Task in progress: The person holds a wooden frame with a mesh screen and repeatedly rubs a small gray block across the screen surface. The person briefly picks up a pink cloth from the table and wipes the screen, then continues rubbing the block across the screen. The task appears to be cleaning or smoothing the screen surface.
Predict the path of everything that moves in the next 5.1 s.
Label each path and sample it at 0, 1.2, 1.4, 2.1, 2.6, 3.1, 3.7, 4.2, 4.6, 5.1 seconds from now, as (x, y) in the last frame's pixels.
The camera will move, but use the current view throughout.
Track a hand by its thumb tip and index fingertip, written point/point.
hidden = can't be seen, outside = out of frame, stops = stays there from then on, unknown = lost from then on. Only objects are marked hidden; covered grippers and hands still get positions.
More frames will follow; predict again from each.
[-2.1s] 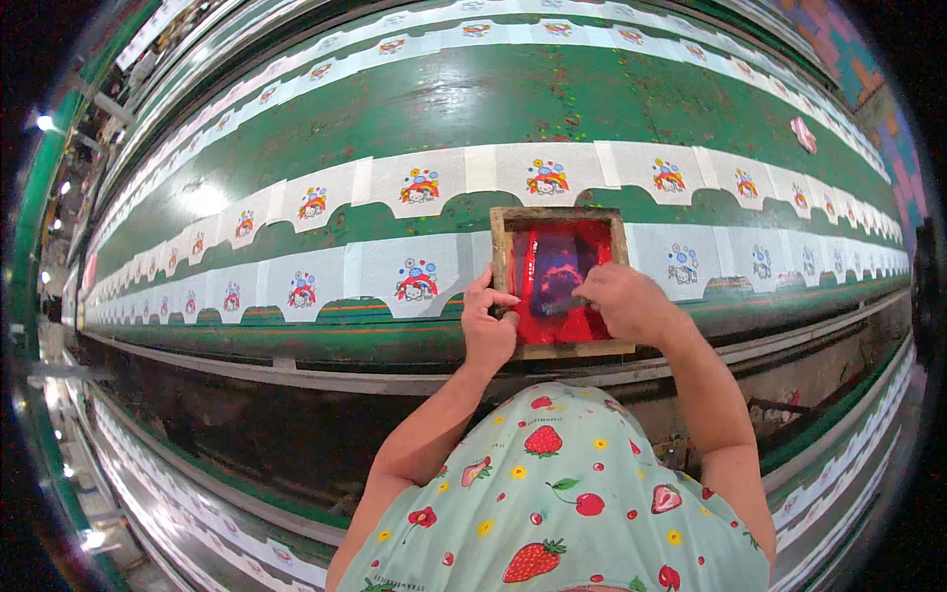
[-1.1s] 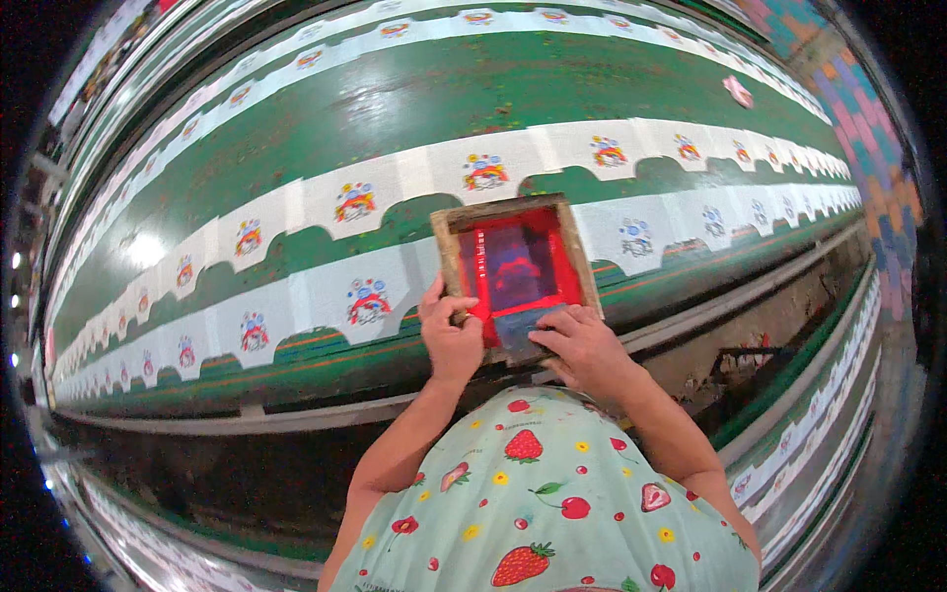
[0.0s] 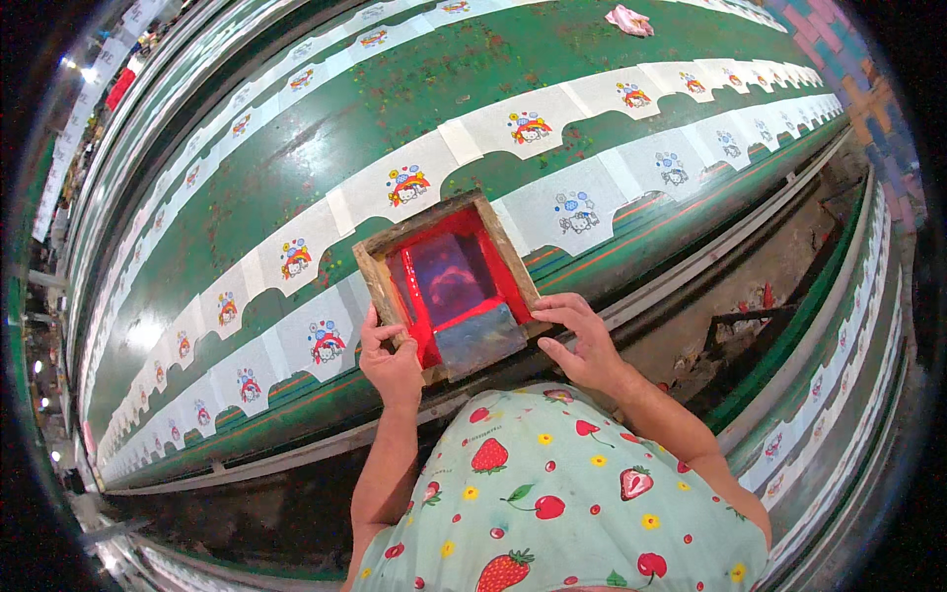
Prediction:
wooden screen frame with red ink: (450, 284) (453, 284) (449, 285) (449, 289) (453, 283) (533, 236) (574, 221) (577, 219) (567, 225) (572, 227)
small gray squeegee block: (479, 340) (484, 337) (493, 326) (484, 285) (489, 345) (540, 304) (540, 304) (540, 304) (558, 298) (532, 218)
left hand: (407, 339)/(398, 329) (412, 337)/(407, 325) (411, 333)/(404, 317) (412, 333)/(409, 319) (412, 339)/(405, 321) (484, 295)/(481, 282) (520, 280)/(511, 266) (525, 279)/(517, 266) (529, 279)/(525, 267) (533, 279)/(533, 270)
right hand: (541, 343)/(537, 315) (503, 353)/(478, 340) (504, 319)/(480, 312) (480, 301)/(458, 289) (496, 372)/(479, 351) (618, 284)/(618, 260) (663, 264)/(659, 242) (656, 276)/(656, 252) (624, 292)/(605, 274) (592, 198)/(570, 189)

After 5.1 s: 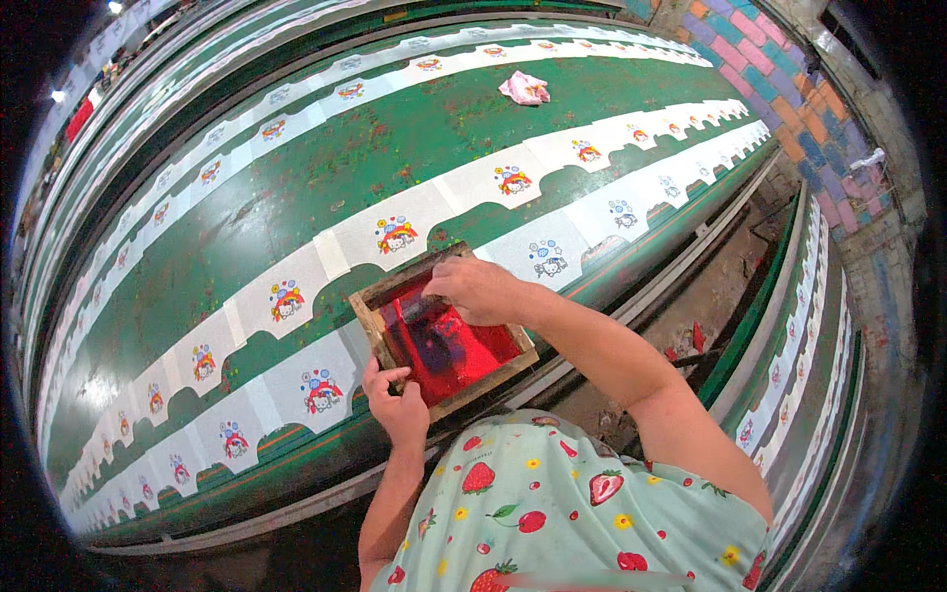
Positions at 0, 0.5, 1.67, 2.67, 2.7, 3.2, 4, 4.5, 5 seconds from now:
wooden screen frame with red ink: (442, 330) (438, 330) (534, 267) (522, 281) (522, 281) (533, 273) (544, 274) (541, 270) (540, 261)
small gray squeegee block: (422, 309) (456, 360) (565, 316) (565, 316) (567, 316) (572, 307) (542, 229) (596, 283) (657, 290)
left hand: (407, 383)/(405, 376) (410, 385)/(409, 376) (494, 323)/(492, 313) (494, 329)/(490, 320) (495, 328)/(491, 320) (506, 325)/(505, 318) (517, 317)/(511, 307) (514, 319)/(505, 301) (520, 317)/(506, 297)
right hand: (457, 304)/(433, 297) (476, 365)/(456, 352) (604, 302)/(605, 281) (620, 312)/(620, 298) (617, 319)/(615, 304) (594, 314)/(580, 305) (560, 237)/(541, 230) (595, 316)/(576, 302) (624, 236)/(618, 216)

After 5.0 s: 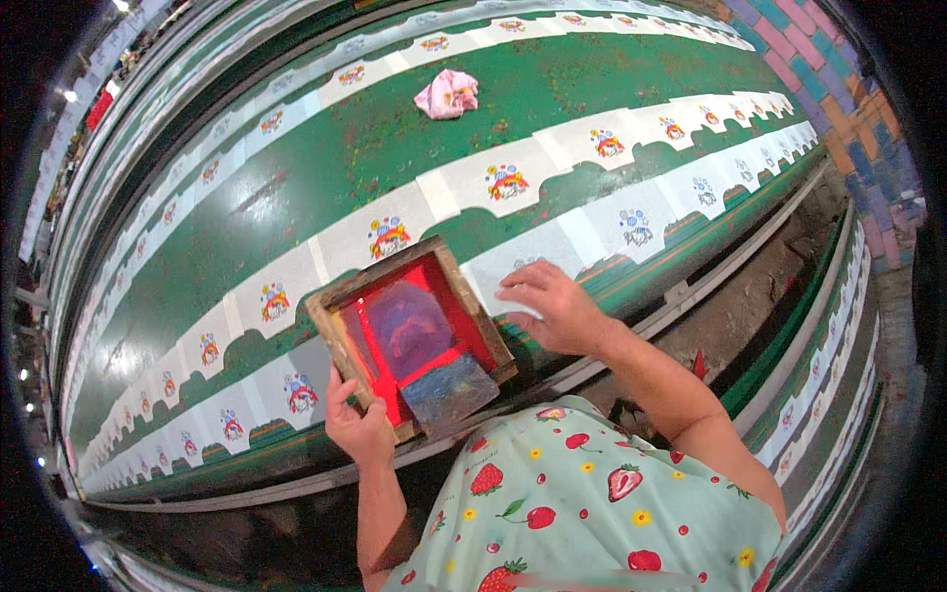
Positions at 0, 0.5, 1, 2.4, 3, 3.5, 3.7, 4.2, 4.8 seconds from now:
wooden screen frame with red ink: (411, 336) (330, 432) (355, 517) (390, 388) (473, 358) (513, 379) (499, 380) (499, 369) (507, 335)
crumpled pink cloth: (447, 95) (447, 95) (444, 96) (466, 270) hidden hidden hidden hidden hidden
left hand: (375, 399)/(353, 383) (354, 514)/(319, 515) (400, 580)/outside (339, 479)/(303, 463) (368, 398)/(367, 369) (385, 388)/(398, 365) (378, 388)/(389, 363) (381, 376)/(384, 309) (408, 359)/(382, 293)
right hand: (514, 320)/(502, 298) (509, 158)/(504, 130) (450, 111)/(452, 91) (459, 266)/(450, 264) (465, 325)/(451, 320) (480, 321)/(464, 318) (479, 326)/(464, 323) (482, 358)/(466, 358) (515, 292)/(498, 298)

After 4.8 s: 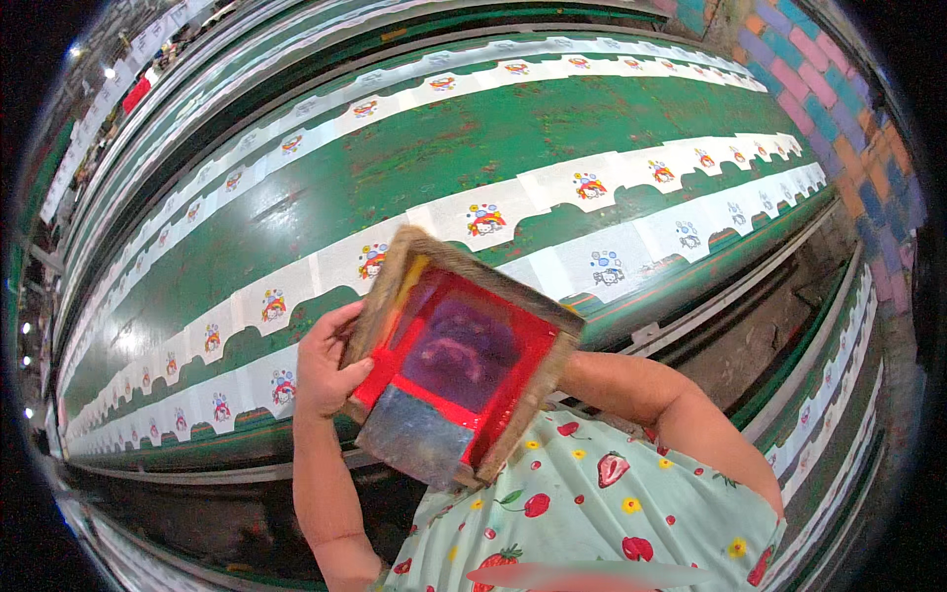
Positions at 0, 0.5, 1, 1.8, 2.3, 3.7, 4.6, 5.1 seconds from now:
wooden screen frame with red ink: (459, 355) (349, 404) (458, 320) (497, 317) (498, 319) (500, 321) (494, 317) (570, 285)
small gray squeegee block: (414, 437) (414, 437) (414, 437) (414, 437) (414, 437) (486, 282) (512, 375) (575, 342)
left hand: (369, 363)/(355, 306) (316, 469)/(271, 428) (412, 375)/(377, 346) (453, 360)/(439, 340) (449, 361)/(438, 343) (450, 349)/(437, 328) (454, 359)/(446, 337) (526, 328)/(524, 313)
right hand: (469, 317)/(454, 321) (540, 158)/(537, 147) (549, 356)/(539, 324) (572, 356)/(570, 326) (574, 352)/(573, 329) (515, 284)/(496, 277) (547, 377)/(542, 355) (635, 328)/(635, 307)

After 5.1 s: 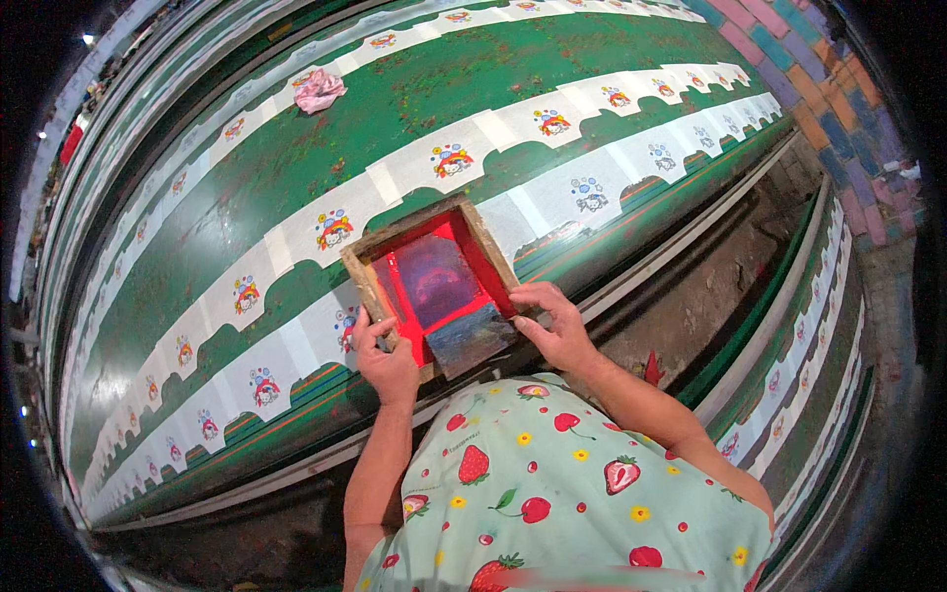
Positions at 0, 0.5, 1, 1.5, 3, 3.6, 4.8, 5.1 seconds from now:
wooden screen frame with red ink: (434, 284) (473, 264) (460, 270) (464, 270) (480, 268) (477, 271) (570, 210) (582, 204)
small gray squeegee block: (471, 340) (471, 340) (471, 340) (474, 331) (487, 280) (485, 286) (584, 263) (584, 263)
left hand: (399, 336)/(391, 322) (430, 318)/(421, 301) (422, 325)/(410, 308) (425, 322)/(414, 310) (441, 314)/(437, 298) (444, 314)/(443, 308) (531, 260)/(529, 248) (541, 254)/(539, 242)
right hand: (517, 324)/(514, 300) (563, 300)/(556, 276) (580, 298)/(573, 278) (528, 342)/(511, 326) (520, 269)/(495, 263) (506, 287)/(485, 275) (639, 248)/(637, 227) (653, 238)/(650, 217)

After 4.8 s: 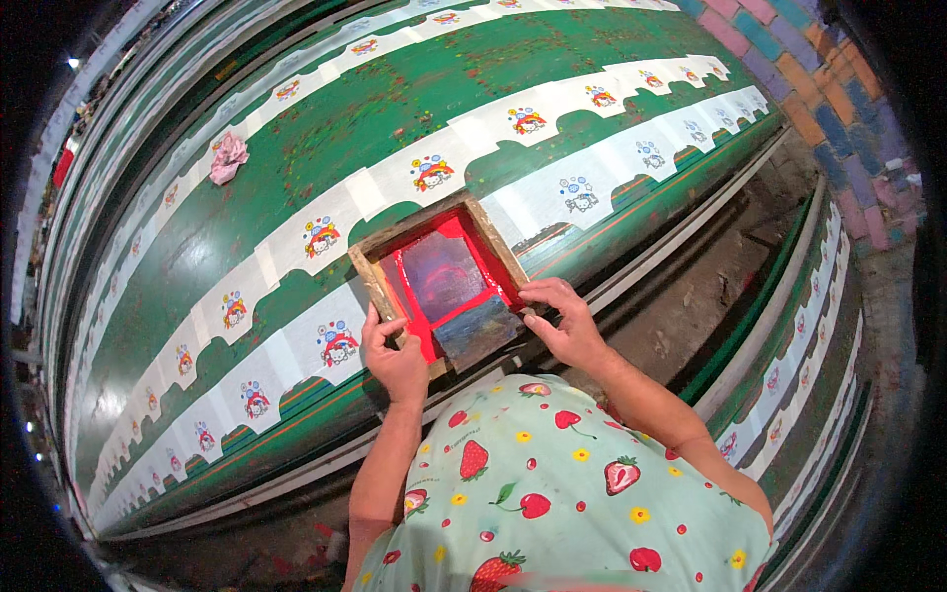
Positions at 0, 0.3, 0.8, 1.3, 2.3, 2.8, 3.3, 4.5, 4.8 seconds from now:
wooden screen frame with red ink: (442, 281) (460, 271) (462, 270) (454, 273) (469, 273) (469, 273) (507, 240) (562, 215) (565, 210)
small gray squeegee block: (476, 332) (476, 332) (476, 332) (476, 327) (464, 272) (493, 324) (543, 290) (605, 251) (602, 250)
left hand: (407, 334)/(402, 324) (422, 325)/(416, 314) (417, 330)/(408, 318) (416, 327)/(406, 315) (428, 311)/(419, 298) (432, 321)/(420, 301) (468, 294)/(462, 283) (536, 262)/(532, 250) (538, 258)/(535, 246)
right hand: (526, 322)/(522, 298) (547, 308)/(542, 283) (553, 307)/(545, 283) (512, 340)/(501, 326) (497, 272)/(472, 265) (520, 341)/(499, 324) (588, 277)/(585, 254) (628, 257)/(617, 246) (625, 251)/(608, 242)

